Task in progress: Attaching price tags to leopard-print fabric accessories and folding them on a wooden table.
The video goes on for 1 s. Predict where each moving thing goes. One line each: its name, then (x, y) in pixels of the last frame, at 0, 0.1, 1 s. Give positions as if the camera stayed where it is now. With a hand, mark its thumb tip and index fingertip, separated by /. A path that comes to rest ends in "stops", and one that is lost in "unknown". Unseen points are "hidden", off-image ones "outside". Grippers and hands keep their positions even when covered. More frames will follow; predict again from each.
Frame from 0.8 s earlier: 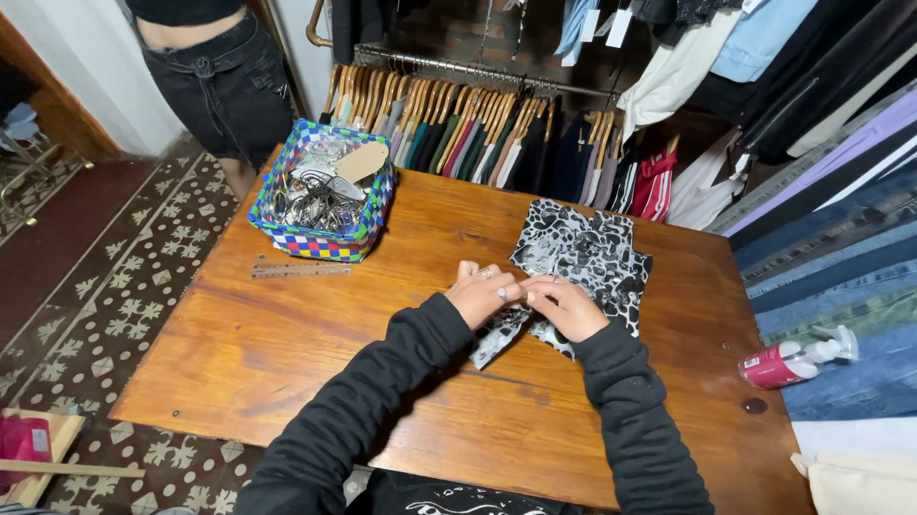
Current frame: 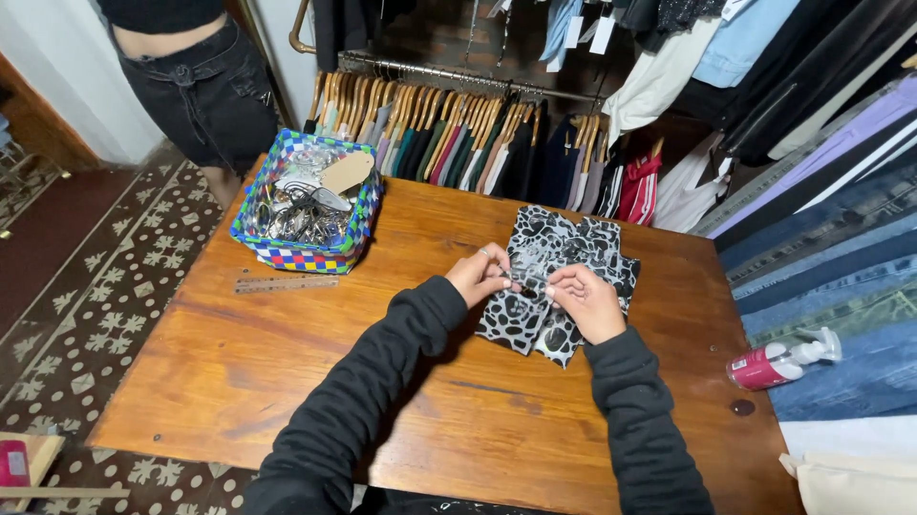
left hand: (519, 286)/(513, 272) (515, 270)/(512, 253) (512, 388)/(498, 334)
right hand: (549, 291)/(551, 277) (557, 278)/(560, 262) (507, 395)/(532, 346)

